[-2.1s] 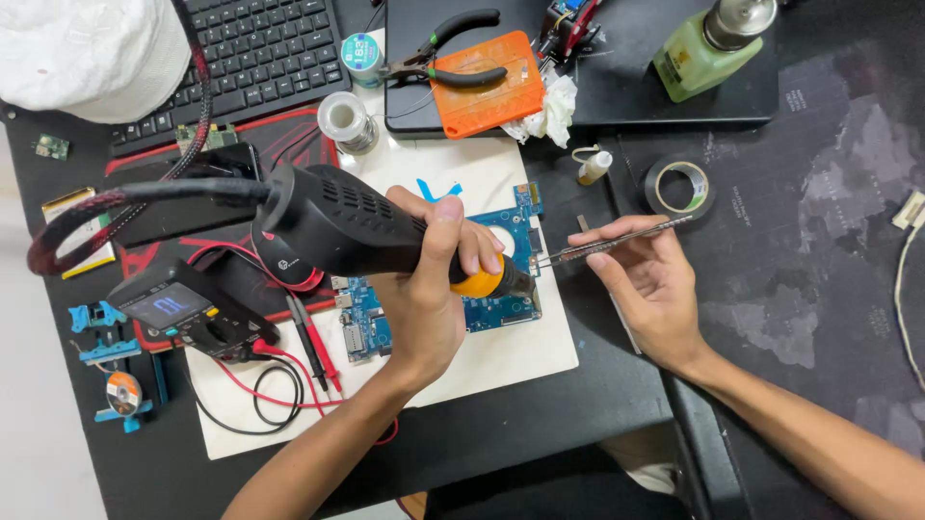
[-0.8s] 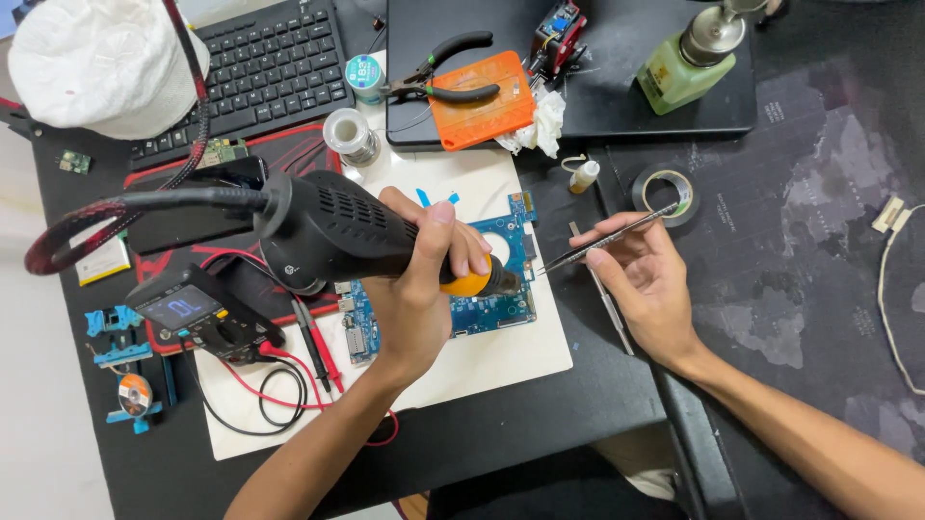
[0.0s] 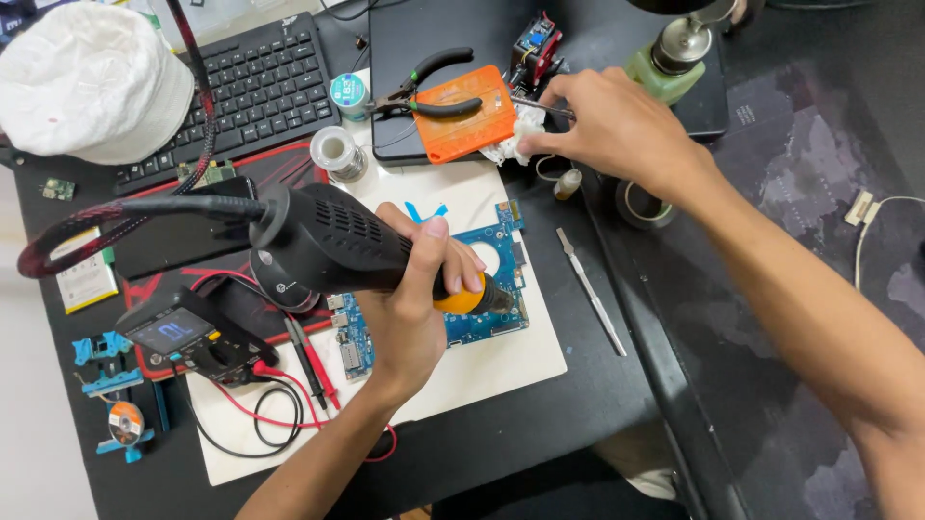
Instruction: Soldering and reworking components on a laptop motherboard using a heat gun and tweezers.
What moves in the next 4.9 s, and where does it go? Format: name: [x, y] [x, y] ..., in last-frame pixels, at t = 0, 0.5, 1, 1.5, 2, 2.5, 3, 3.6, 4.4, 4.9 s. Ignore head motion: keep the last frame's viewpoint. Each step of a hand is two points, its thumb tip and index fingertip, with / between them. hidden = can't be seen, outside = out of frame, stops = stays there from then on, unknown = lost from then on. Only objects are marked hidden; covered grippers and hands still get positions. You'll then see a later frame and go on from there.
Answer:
black and orange heat gun: [358, 246] [353, 240] [343, 243] [350, 246] [338, 239] [341, 235] [347, 242] [359, 252] [360, 250] [367, 249]
metal tweezers: [556, 110] [589, 78] [482, 103] [464, 117] [436, 92] [458, 55] [590, 144] [603, 252] stops
crumpled white tissue: [520, 134] [574, 84] [573, 61] stops
black and green pliers: [413, 94] [413, 94] [413, 94] [397, 101] [399, 92] [421, 56] stops
orange plastic case: [464, 114] [464, 114] [462, 120] [435, 133] stops
left hand: [435, 224]/[419, 245] [432, 217]/[419, 245] [425, 219]/[413, 250] [427, 223]/[416, 254] [416, 217]/[408, 249] [418, 213]/[412, 247] [426, 215]/[415, 241] [431, 222]/[422, 246] [438, 226]/[428, 248] [446, 223]/[434, 247]
right hand: [523, 142]/[551, 109] [573, 106]/[603, 61] [498, 148]/[462, 63] [457, 169]/[439, 80] [450, 126]/[462, 106] [468, 79]/[478, 64] [577, 191]/[554, 154] [597, 263]/[599, 244] stops

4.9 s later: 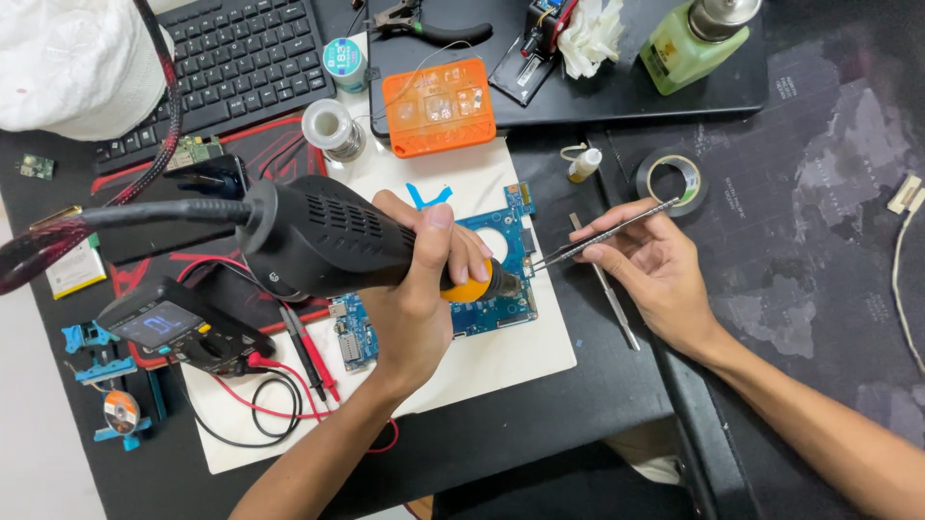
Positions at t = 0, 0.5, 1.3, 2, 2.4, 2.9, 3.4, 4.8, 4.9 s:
black and orange heat gun: [353, 241] [359, 241] [367, 242] [361, 242] [348, 249] [369, 250] [367, 238] stops
left hand: [439, 211]/[427, 238] [444, 208]/[433, 232] [451, 216]/[438, 239] [447, 217]/[431, 238] [443, 215]/[427, 235] [461, 223]/[442, 241] [452, 214]/[436, 240] stops

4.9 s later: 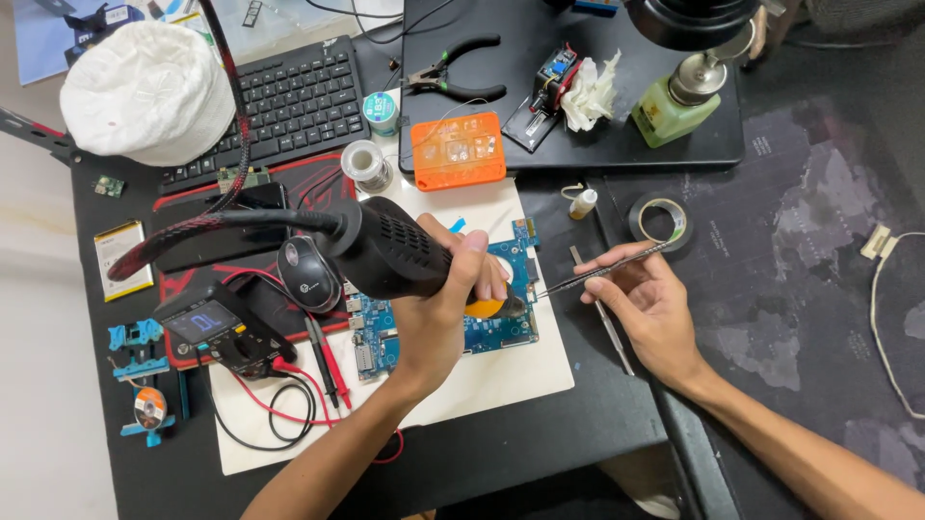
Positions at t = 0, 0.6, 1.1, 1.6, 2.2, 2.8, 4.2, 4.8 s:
left hand: [477, 241]/[458, 259] [485, 241]/[467, 262] [496, 252]/[478, 271] [490, 249]/[472, 261] [498, 253]/[480, 273] [492, 246]/[474, 261] [493, 249]/[476, 269] [484, 240]/[469, 258]

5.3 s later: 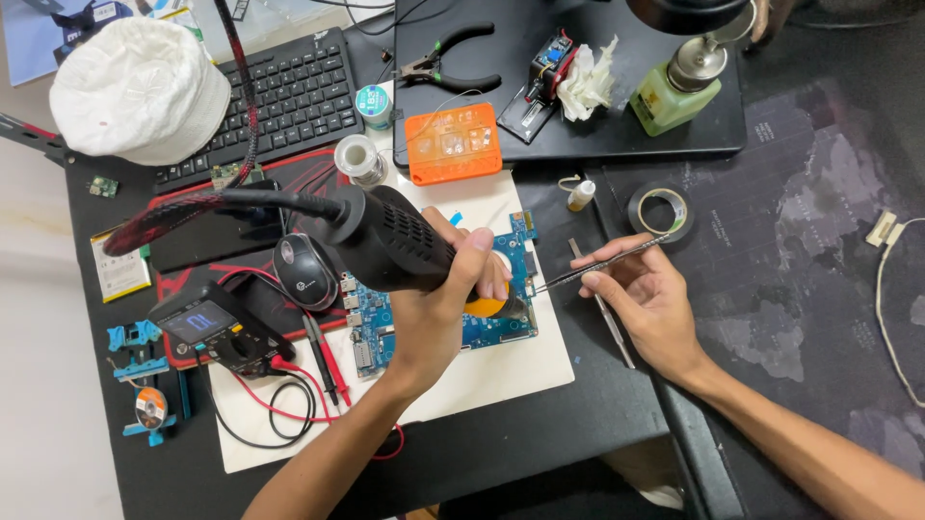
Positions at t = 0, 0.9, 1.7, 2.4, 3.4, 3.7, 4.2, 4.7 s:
black and orange heat gun: [405, 248] [406, 248] [396, 246] [397, 249] [394, 247] stops
left hand: [483, 239]/[466, 259] [487, 240]/[468, 259] [473, 230]/[458, 249] [477, 238]/[458, 257] [474, 238]/[456, 256] [464, 229]/[448, 250] [469, 235]/[454, 257] [466, 233]/[448, 253]

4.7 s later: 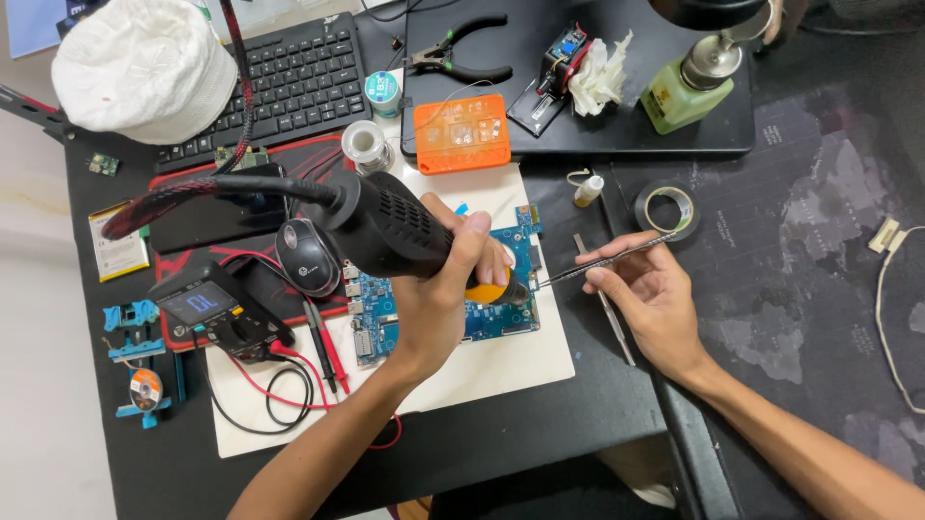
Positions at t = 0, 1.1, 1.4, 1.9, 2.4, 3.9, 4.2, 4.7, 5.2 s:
right hand: [598, 274]/[606, 252] [597, 275]/[605, 253] [597, 274]/[605, 252] [597, 274]/[605, 251] [598, 274]/[606, 252] [598, 273]/[606, 251] [597, 272]/[605, 250] [597, 273]/[605, 251] [586, 284]/[591, 264]

